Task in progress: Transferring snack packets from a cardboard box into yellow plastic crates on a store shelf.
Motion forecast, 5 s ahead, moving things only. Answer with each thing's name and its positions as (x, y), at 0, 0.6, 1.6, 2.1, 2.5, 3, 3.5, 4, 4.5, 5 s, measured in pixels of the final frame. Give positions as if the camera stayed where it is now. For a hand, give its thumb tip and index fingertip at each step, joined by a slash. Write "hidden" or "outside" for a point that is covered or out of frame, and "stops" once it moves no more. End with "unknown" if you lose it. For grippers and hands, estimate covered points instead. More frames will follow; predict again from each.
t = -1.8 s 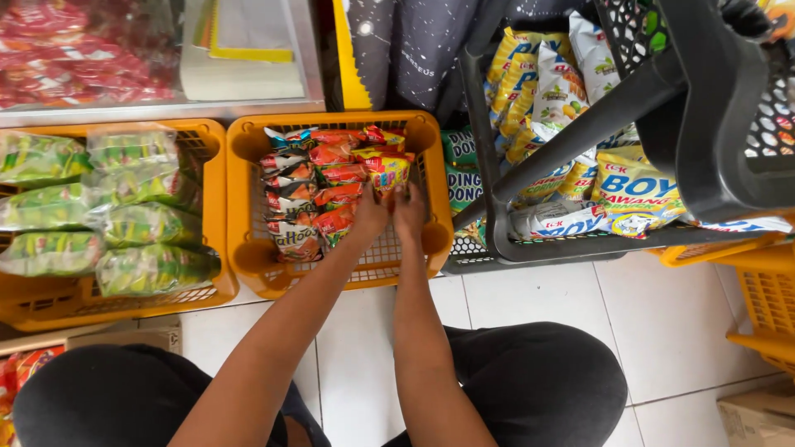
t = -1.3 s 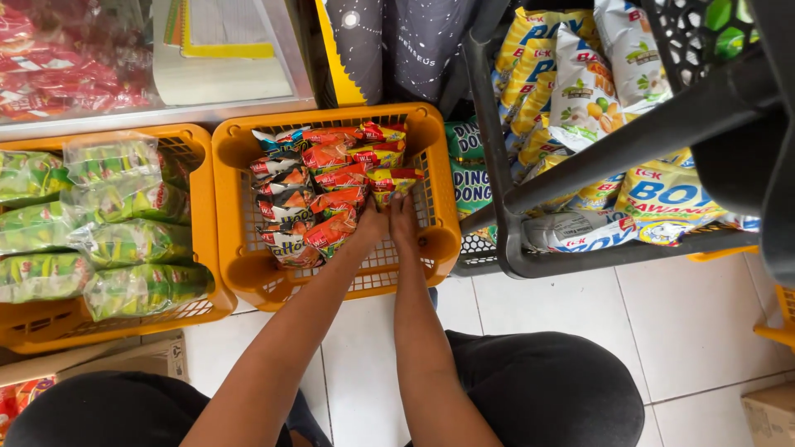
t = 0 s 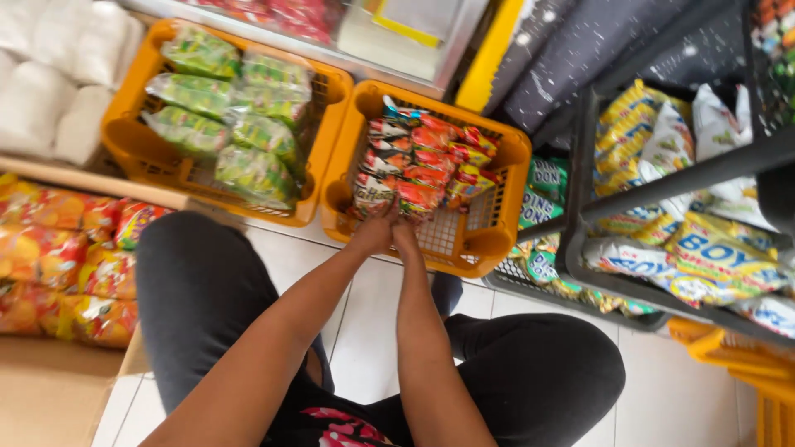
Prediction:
red-orange Sakto snack packet: (139, 223) (139, 223) (173, 235) (46, 205) outside (271, 112) (486, 181) (416, 210) (404, 224) (391, 218)
left hand: (394, 239)/(396, 209) (224, 165)/(231, 151) (144, 238)/(136, 241) (0, 208)/outside outside (268, 163)/(265, 145) (462, 197)/(466, 188) (402, 228)/(396, 209) (390, 227)/(384, 223) (362, 190)/(355, 170)
right hand: (389, 221)/(385, 218) (312, 185)/(312, 189) (116, 236)/(113, 222) (88, 209)/(102, 187) (47, 248)/(51, 227) (295, 162)/(303, 142) (480, 204)/(491, 196) (419, 237)/(423, 220) (408, 238)/(414, 228) (423, 198)/(421, 193)

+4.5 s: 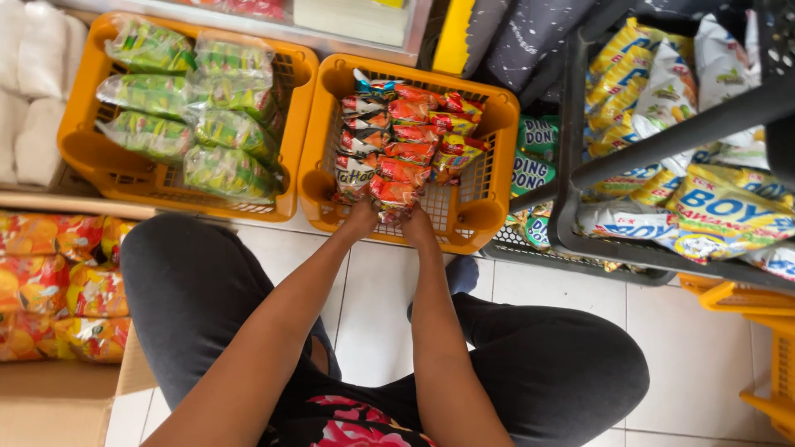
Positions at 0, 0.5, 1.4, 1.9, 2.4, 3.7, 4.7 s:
red-orange Sakto snack packet: (394, 196) (377, 192) stops
open cardboard box: (62, 304) (62, 304) (51, 306) (59, 325) (70, 319) outside outside
left hand: (379, 201)/(372, 197) (342, 167)/(332, 146) (164, 344)/(164, 347) (78, 292)/(13, 301) (82, 288)/(13, 313) outside outside
right hand: (399, 211)/(404, 200) (409, 166)/(406, 161) (151, 336)/(143, 335) (155, 350)/(152, 344) (158, 349)/(157, 347) (93, 408)/(93, 395) (15, 411)/(11, 405)

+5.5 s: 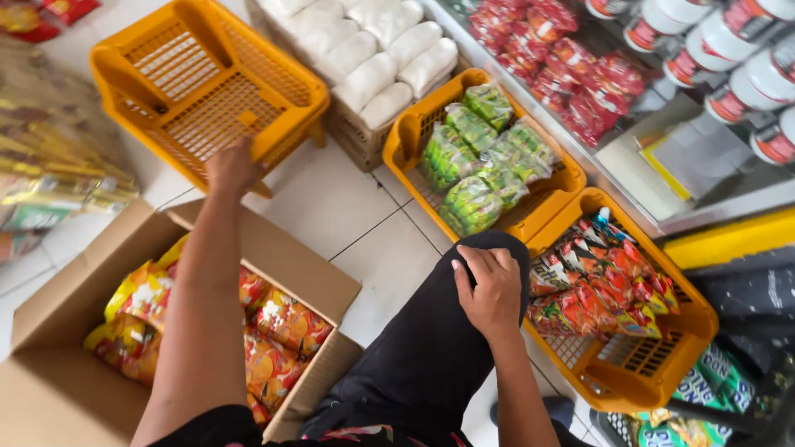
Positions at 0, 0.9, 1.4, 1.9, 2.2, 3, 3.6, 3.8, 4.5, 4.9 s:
yellow plastic crate: (209, 93) (205, 99) (190, 31) (571, 151) outside (737, 312) (722, 290) (723, 290) (733, 294) (722, 293)
left hand: (264, 168)/(246, 142) (281, 151)/(261, 133) (220, 2)/outside outside outside (617, 256)/(622, 221) (604, 256)/(624, 214) (605, 253)/(622, 213) stops
right hand: (453, 265)/(458, 250) (432, 267)/(435, 255) (425, 268)/(429, 253) (650, 292)/(771, 287) outside outside (776, 437)/outside (769, 434)/(777, 446) (760, 433)/(762, 444) (755, 431)/(754, 440)

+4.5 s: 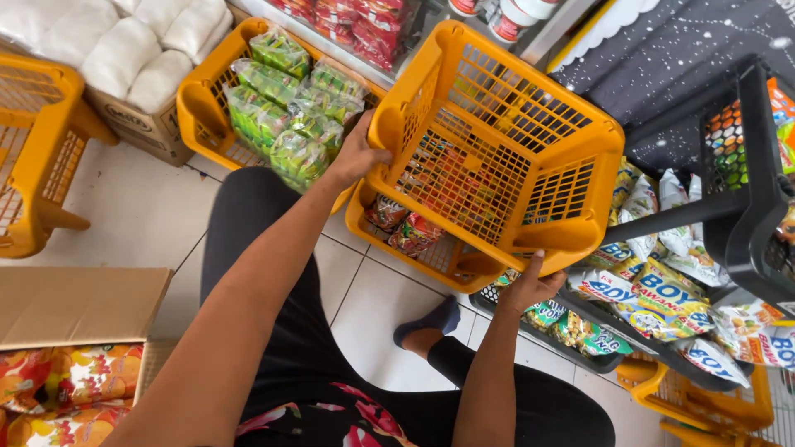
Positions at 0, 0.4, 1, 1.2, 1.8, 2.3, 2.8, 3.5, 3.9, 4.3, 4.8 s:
yellow plastic crate: (491, 155) (484, 161) (486, 162) (483, 156) (488, 155) (490, 156) (473, 146) (473, 158) (479, 160) (474, 144) (467, 127)
left hand: (390, 158)/(391, 115) (390, 160)/(390, 121) (398, 156)/(401, 111) (396, 155)/(400, 113) (404, 129)/(405, 107) (403, 135)/(404, 110) (358, 104)/(357, 106) (364, 179)/(349, 166) (363, 178)/(348, 166) (401, 93)/(386, 69) (383, 78)/(376, 49)
right hand: (542, 254)/(547, 261) (541, 253)/(544, 261) (538, 244)/(574, 252) (536, 240)/(576, 250) (536, 235)/(579, 244) (540, 234)/(584, 245) (560, 226)/(580, 226) (551, 221)/(579, 218) (565, 227)/(579, 224) (575, 209)/(575, 202) (580, 192)/(597, 185)

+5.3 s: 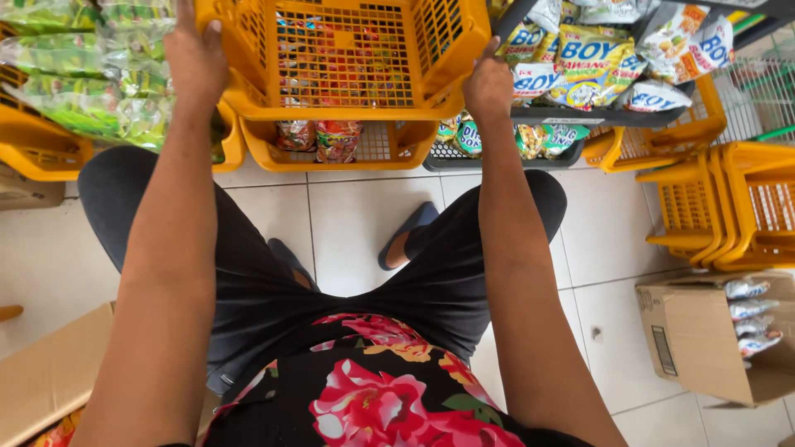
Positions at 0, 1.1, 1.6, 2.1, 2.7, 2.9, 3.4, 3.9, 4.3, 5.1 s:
open cardboard box: (56, 391) (56, 391) (56, 391) (56, 391) (56, 391) (56, 391) (56, 391) outside outside (60, 346)
yellow plastic crate: (345, 43) (318, 67) (310, 77) (357, 52) (357, 61) (355, 91) stops
left hand: (209, 29)/outside (191, 46)/(184, 29) (173, 56)/(165, 52) (229, 44)/(189, 8) (151, 45)/(149, 41) (144, 59)/(145, 55) (112, 313)/(59, 301) (128, 436)/(106, 438) (135, 372)/(136, 361) outside
right hand: (474, 63)/(501, 40) (474, 66)/(480, 67) unknown

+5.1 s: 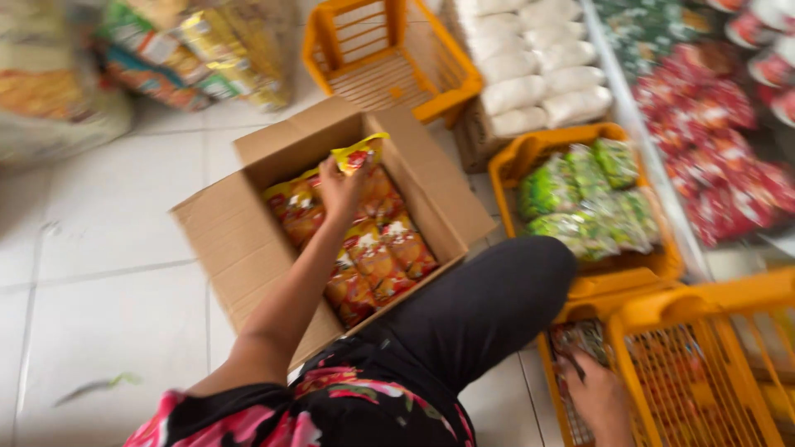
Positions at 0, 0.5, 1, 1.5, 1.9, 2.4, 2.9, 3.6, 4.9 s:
yellow-orange chip packet: (356, 165) (709, 310) outside outside outside (785, 335) stops
yellow-orange chip packet: (381, 192) (381, 192) (381, 192) (381, 192) (381, 192) (381, 192) (381, 192) (365, 165) (700, 273)
left hand: (367, 161)/(353, 156) (710, 300)/(717, 276) outside (736, 348)/(753, 331) (721, 355)/(724, 327) (712, 351)/(716, 328) (697, 257)/(703, 257) (384, 181)/(375, 188) (671, 270)/(676, 260)
right hand: (561, 361)/(562, 347) (642, 364)/(693, 332) (771, 398)/(785, 397) (779, 349)/(783, 353) (789, 350)/outside (770, 369)/outside outside (396, 204)/(396, 193) (671, 312)/(688, 294)

